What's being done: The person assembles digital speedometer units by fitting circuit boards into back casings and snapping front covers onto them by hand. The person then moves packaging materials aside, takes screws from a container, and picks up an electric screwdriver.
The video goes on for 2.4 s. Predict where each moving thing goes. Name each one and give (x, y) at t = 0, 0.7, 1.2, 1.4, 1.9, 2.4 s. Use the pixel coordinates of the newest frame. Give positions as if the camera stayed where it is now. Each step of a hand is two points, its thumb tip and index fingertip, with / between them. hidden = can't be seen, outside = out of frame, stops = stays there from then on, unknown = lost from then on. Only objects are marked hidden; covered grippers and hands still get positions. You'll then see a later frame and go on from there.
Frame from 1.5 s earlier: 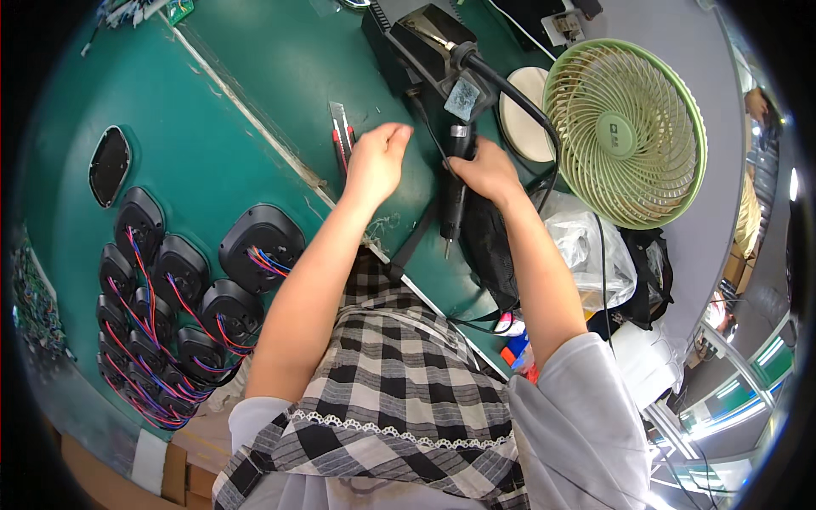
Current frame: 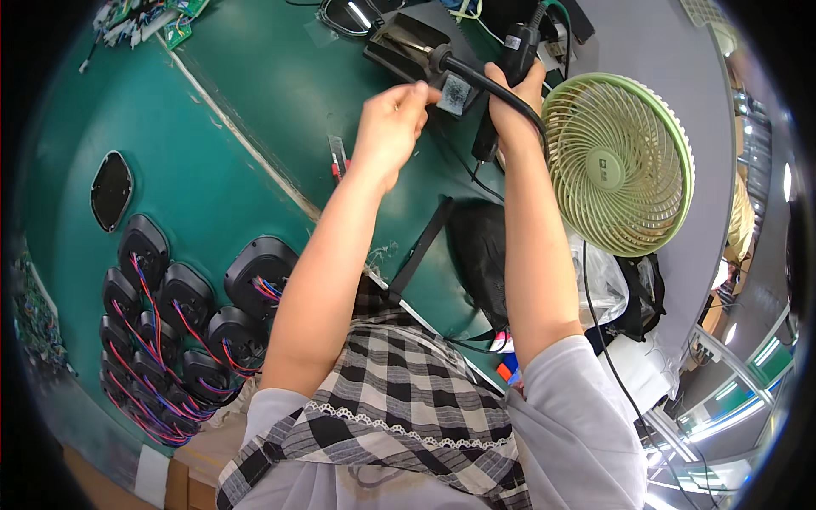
black electric screwdriver: (506, 87) (481, 85) (478, 102) (472, 94) (506, 58) (572, 45)
left hand: (425, 86)/(439, 102) (417, 50)/(426, 65) (418, 53)/(426, 65) (415, 51)/(425, 65) (423, 55)/(433, 69) (418, 52)/(425, 66)
right hand: (489, 69)/(526, 61) (468, 93)/(508, 88) (495, 114)/(501, 103) (456, 105)/(482, 89) (477, 86)/(490, 72) (627, 9)/(624, 18)

